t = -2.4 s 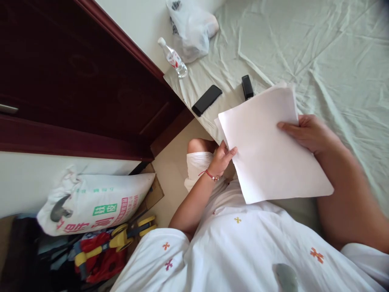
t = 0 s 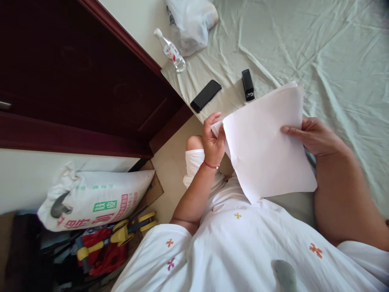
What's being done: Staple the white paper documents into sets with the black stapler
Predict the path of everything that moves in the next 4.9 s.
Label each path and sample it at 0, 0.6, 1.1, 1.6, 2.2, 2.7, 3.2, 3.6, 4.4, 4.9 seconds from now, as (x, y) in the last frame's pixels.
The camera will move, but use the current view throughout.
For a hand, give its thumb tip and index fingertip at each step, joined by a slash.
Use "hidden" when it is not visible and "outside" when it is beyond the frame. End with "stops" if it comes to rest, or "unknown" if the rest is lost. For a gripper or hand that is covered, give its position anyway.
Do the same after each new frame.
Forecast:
left hand: (226, 126)/(220, 115) (220, 130)/(215, 131) (218, 128)/(218, 128) (218, 128)/(219, 130) (219, 128)/(215, 130) (217, 127)/(220, 127) (225, 128)/(217, 127) (230, 127)/(224, 110) (229, 121)/(222, 115) (242, 132)/(236, 128)
right hand: (278, 130)/(280, 134) (284, 128)/(283, 132) (284, 128)/(283, 131) (283, 128)/(281, 131) (284, 128)/(283, 132) (283, 128)/(282, 132) (287, 124)/(285, 131) (285, 126)/(282, 132) (285, 126)/(280, 133) (283, 132)/(281, 136)

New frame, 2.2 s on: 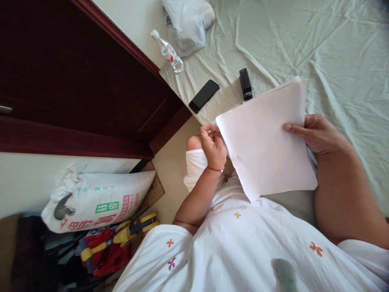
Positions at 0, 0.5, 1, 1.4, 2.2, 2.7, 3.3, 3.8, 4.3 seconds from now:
left hand: (217, 128)/(213, 130) (214, 127)/(218, 127) (222, 128)/(215, 127) (228, 127)/(221, 110) (227, 121)/(220, 114) (239, 131)/(234, 128) (238, 133)/(233, 112) (237, 119)/(233, 114) (241, 119)/(240, 109)

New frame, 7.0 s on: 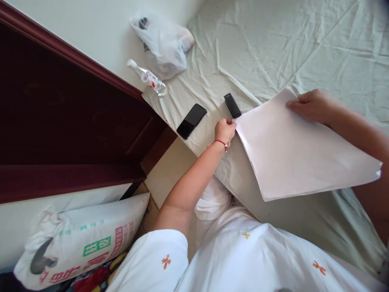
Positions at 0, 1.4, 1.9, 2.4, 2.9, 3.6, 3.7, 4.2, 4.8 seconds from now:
stack of white paper documents: (296, 148) (296, 165) (255, 163) (236, 172) (248, 159) (243, 154) stops
left hand: (236, 123)/(233, 123) (243, 139)/(231, 128) (236, 177)/(237, 171) (220, 186)/(223, 178) (234, 186)/(236, 181) (232, 175)/(231, 171) (232, 175)/(231, 171) (232, 178)/(230, 172) (235, 183)/(229, 172)
right hand: (288, 106)/(298, 116) (315, 120)/(314, 130) (265, 127)/(265, 130) (258, 177)/(272, 183) (282, 173)/(280, 171) (280, 174)/(280, 167) (280, 175)/(279, 168) (280, 177)/(279, 171) (281, 178)/(279, 172)

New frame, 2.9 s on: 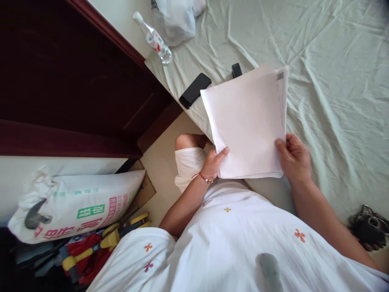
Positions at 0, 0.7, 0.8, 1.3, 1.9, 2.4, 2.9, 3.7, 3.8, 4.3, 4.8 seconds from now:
stack of white paper documents: (247, 125) (243, 123) (242, 123) (243, 125) (242, 125) (244, 125) (242, 126) (240, 127) (240, 127) (249, 132) (250, 130)
left hand: (231, 147)/(233, 148) (230, 141)/(229, 141) (230, 140)/(229, 141) (230, 143)/(228, 141) (232, 148)/(227, 140) (229, 143)/(227, 141) (222, 139)/(224, 142) (222, 141)/(224, 141) (221, 141)/(223, 140) (229, 145)/(227, 152) (235, 148)/(227, 156)
right hand: (277, 139)/(276, 140) (275, 145)/(275, 139) (275, 145)/(275, 140) (275, 147)/(274, 143) (275, 148)/(274, 144) (276, 152)/(271, 149) (275, 153)/(270, 149) (272, 148)/(280, 129) (271, 148)/(279, 129) (281, 147)/(280, 148) (291, 140)/(290, 139)

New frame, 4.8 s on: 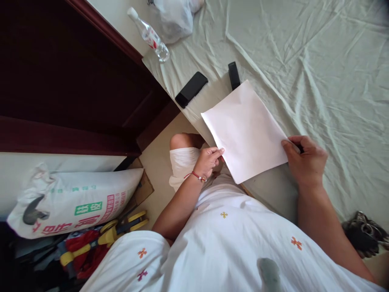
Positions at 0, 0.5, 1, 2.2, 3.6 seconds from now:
right hand: (285, 143)/(285, 142) (291, 141)/(291, 143) (284, 141)/(285, 134) (286, 139)/(282, 137) (250, 175)/(230, 164)

